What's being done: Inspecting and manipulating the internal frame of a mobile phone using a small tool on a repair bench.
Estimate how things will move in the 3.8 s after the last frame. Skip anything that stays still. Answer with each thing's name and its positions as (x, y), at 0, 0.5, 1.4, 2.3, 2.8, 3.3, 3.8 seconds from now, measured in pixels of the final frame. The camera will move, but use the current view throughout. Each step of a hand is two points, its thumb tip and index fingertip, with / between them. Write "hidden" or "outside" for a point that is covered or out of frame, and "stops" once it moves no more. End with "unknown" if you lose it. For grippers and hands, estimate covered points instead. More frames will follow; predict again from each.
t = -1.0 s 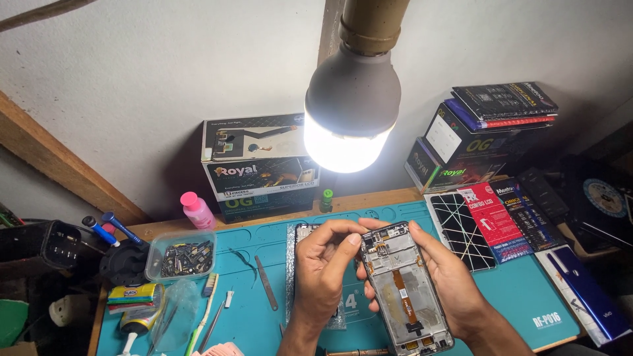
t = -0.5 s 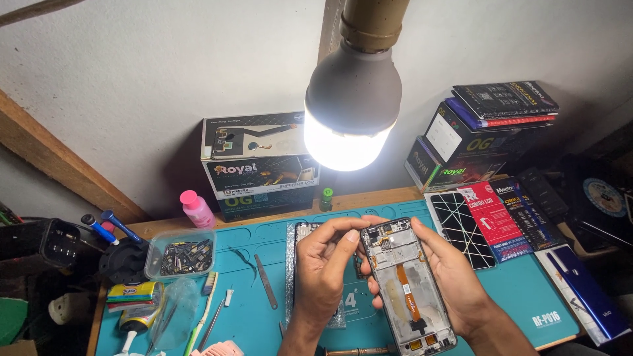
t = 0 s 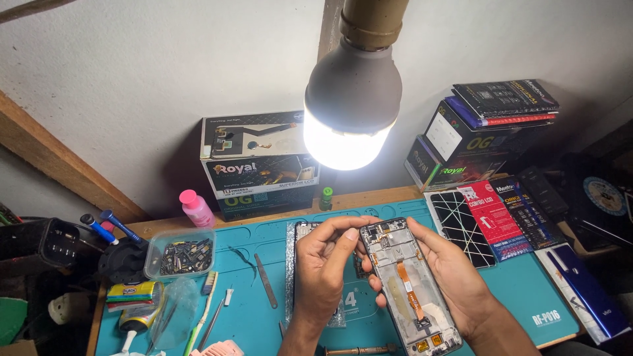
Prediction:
silver phone frame with orange flex cable: (409, 288) (404, 285) (402, 281) (410, 288) (411, 287) (421, 298) (443, 299)
left hand: (353, 232)/(371, 224) (355, 231)/(368, 229) (357, 233)/(364, 225) (348, 231)/(369, 226) (351, 230)/(370, 225) (354, 231)/(370, 228) (318, 249)/(339, 251)
right hand: (406, 218)/(359, 241) (411, 217)/(360, 235) (410, 223)/(364, 215) (407, 218)/(360, 239) (407, 218)/(360, 241) (421, 231)/(372, 229) (499, 248)/(441, 220)

